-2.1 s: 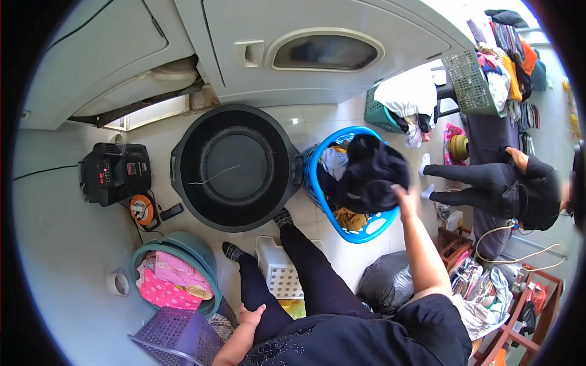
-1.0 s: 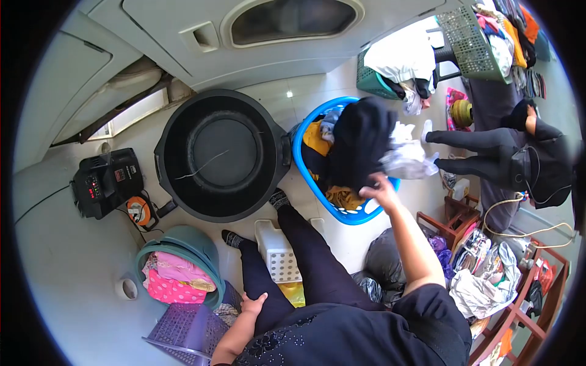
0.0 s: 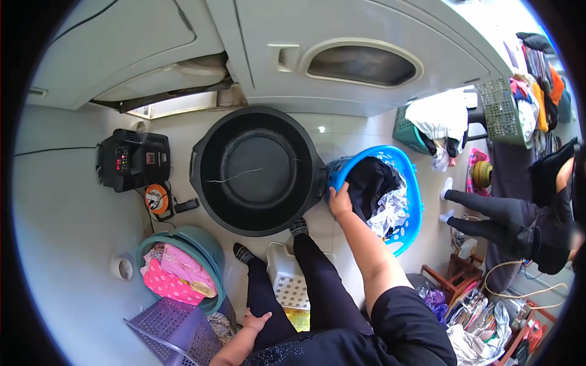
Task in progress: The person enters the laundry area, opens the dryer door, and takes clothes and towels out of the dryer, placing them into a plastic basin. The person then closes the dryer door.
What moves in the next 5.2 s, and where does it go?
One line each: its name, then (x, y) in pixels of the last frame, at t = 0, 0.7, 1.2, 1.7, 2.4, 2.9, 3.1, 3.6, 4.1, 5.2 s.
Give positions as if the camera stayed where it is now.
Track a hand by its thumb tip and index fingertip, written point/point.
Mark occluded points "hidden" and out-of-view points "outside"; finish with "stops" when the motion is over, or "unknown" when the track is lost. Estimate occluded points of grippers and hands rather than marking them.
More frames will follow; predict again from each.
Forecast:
blue laundry basket: (377, 198) (420, 213) stops
dryer door with window: (361, 64) (361, 64) (362, 63) (360, 63) (360, 63) (360, 64) (359, 64) (357, 64) (373, 115) (406, 147)
right hand: (333, 189)/(340, 186) (318, 127)/(322, 114) (274, 61)/(280, 48) (271, 65)/(277, 50) (272, 70)/(279, 54) (271, 71)/(279, 54) (271, 71)/(279, 54) (274, 69)/(281, 52) (291, 159)/(298, 141) (324, 200)/(331, 178)

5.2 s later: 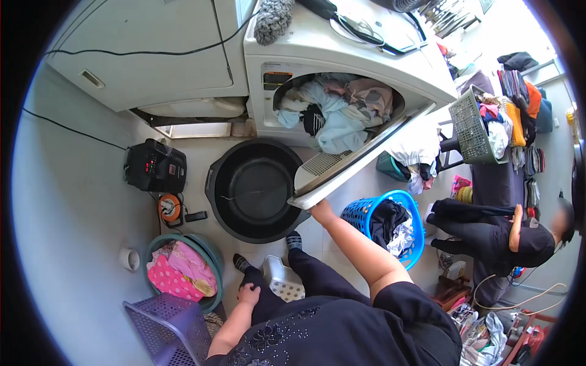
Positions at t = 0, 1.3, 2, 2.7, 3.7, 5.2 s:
dryer door with window: (362, 160) (402, 135) stops
pale pink and grey garment: (366, 95) (343, 93) (345, 120) (394, 116) (369, 146) (385, 91)
light blue garment: (341, 131) (341, 131) (341, 131) (341, 131) (341, 131) (308, 200)
left hand: (258, 289)/(250, 286) (287, 220)/(287, 215) (314, 134)/(331, 136) (381, 125)/(383, 128) (298, 151)/(302, 148) (346, 127)/(354, 143)
right hand: (309, 196)/(314, 182) (342, 107)/(342, 99) (345, 160)/(341, 157) (404, 116)/(395, 114) (365, 105)/(355, 103) (373, 154)/(373, 144)

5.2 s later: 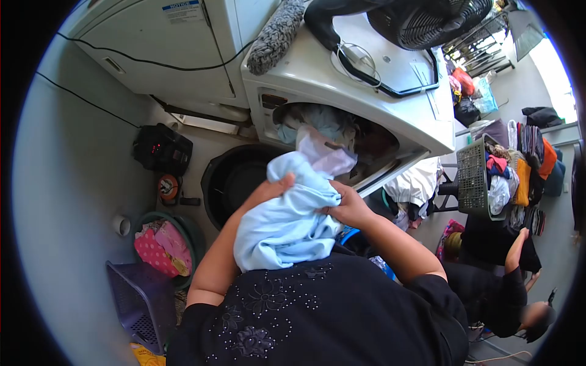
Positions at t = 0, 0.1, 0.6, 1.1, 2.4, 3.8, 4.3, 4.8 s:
dryer door with window: (385, 178) (385, 178) (385, 178) (358, 189) (369, 226) (377, 225) stops
pale pink and grey garment: (325, 154) (315, 165) (322, 224) (282, 226) (240, 201) hidden hidden (230, 172)
light blue garment: (286, 215) (281, 220) (268, 225) (196, 231) (209, 213) (246, 229) (249, 211) (255, 190)
left hand: (290, 177)/(303, 188) (274, 181)/(284, 188) (254, 216)/(255, 197) (203, 243)/(209, 219) (185, 198)/(193, 201) (239, 213)/(238, 213) (240, 199)/(237, 196) (243, 188)/(236, 184)
right hand: (320, 202)/(325, 191) (319, 213)/(320, 202) (296, 215)/(295, 200) (342, 200)/(367, 194) (386, 255)/(389, 249) (365, 117)/(372, 112) (359, 116)/(370, 110) (332, 153)/(339, 149)

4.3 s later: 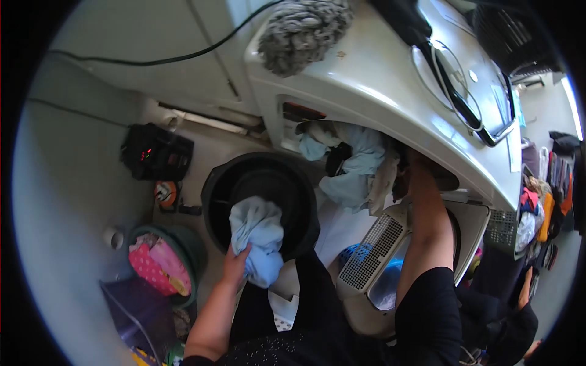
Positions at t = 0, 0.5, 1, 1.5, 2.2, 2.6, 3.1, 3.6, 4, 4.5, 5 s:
pale pink and grey garment: hidden (235, 188) (243, 204) stops
light blue garment: (257, 238) (267, 207) (283, 204) stops
long light blue garment: (355, 169) (355, 169) (355, 169) (355, 169) (355, 169) (355, 169) (355, 169) (355, 169) (355, 167) (337, 163) (344, 164)
white plastic stool: (284, 302) (284, 302) (284, 302) (260, 300) (272, 284) (268, 266) hidden hidden hidden hidden hidden
left hand: (247, 247)/(242, 238) (251, 227)/(241, 218) (236, 261)/(234, 252) (266, 312)/(268, 301) (265, 285)/(264, 281) (261, 271)/(261, 273) (265, 288)/(264, 282) (250, 275)/(254, 267) (248, 250)/(250, 241) (248, 244)/(250, 235) (245, 250)/(247, 241)
right hand: (409, 136)/(422, 129) (372, 187)/(382, 181) (299, 258)/(299, 252) (263, 238)/(261, 233) (263, 226)/(260, 220) (255, 238)/(251, 232) (255, 248)/(251, 244) (270, 228)/(270, 222) (370, 158)/(384, 156) (339, 168)/(353, 155) (356, 176)/(380, 183)

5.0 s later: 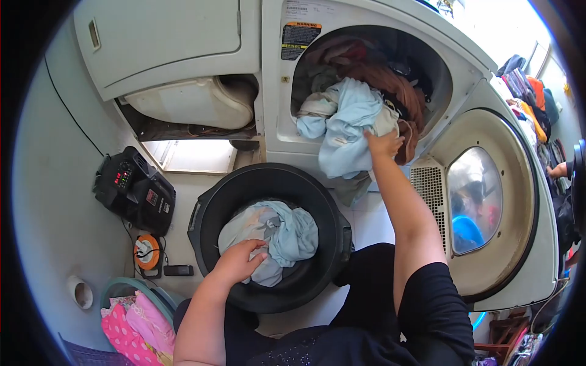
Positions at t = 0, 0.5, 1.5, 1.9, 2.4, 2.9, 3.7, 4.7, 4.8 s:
long light blue garment: (348, 128) (347, 126) (355, 119) (301, 170) (290, 180) (298, 152) (247, 193) (250, 277) (250, 277)
cream garment: (386, 124) (384, 136) (397, 144) (397, 144) (381, 157) (292, 182) (296, 130) (296, 224) (272, 242)
left hand: (263, 256)/(262, 245) (272, 259)/(271, 248) (272, 239)/(270, 235) (251, 208)/(270, 203) (218, 226)/(226, 214) (259, 232)/(256, 213) (242, 237)/(251, 222) (269, 243)/(256, 237) (252, 232)/(279, 224)
right hand: (366, 133)/(391, 130) (364, 145)/(370, 149) (347, 118)/(351, 113) (269, 213)/(267, 200) (362, 144)/(372, 146) (265, 223)/(277, 224) (261, 236)/(257, 223) (303, 170)/(287, 175) (291, 193)/(274, 198)

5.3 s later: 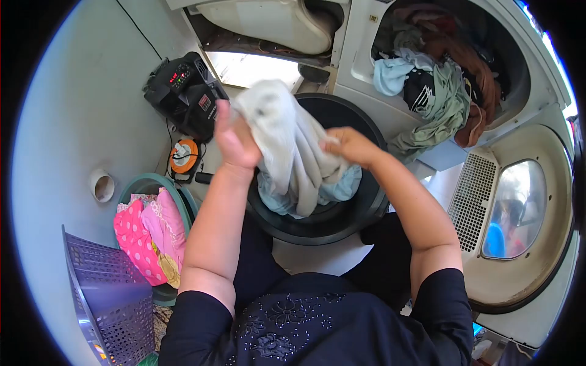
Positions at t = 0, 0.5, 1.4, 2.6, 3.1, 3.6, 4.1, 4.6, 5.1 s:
cream garment: (291, 145) (311, 149) (327, 149) hidden hidden hidden hidden hidden hidden
sage green garment: (440, 112) (440, 112) (440, 112) (440, 109) (395, 92) (295, 127) (352, 156) (320, 184) (316, 129)
left hand: (232, 99)/(265, 92) (259, 104)/(288, 109) (292, 118)/(302, 137) (281, 149)/(272, 146) (315, 130)/(327, 136) (260, 111)/(275, 115) (268, 106)/(267, 93) (255, 111)/(288, 107) (290, 112)/(304, 121)
right hand: (328, 130)/(328, 116) (307, 173)/(306, 141) (323, 165)/(315, 143) (435, 110)/(437, 115) (407, 83)/(393, 82) (352, 113)/(344, 114) (410, 99)/(401, 99) (325, 151)/(320, 135) (341, 134)/(339, 107)

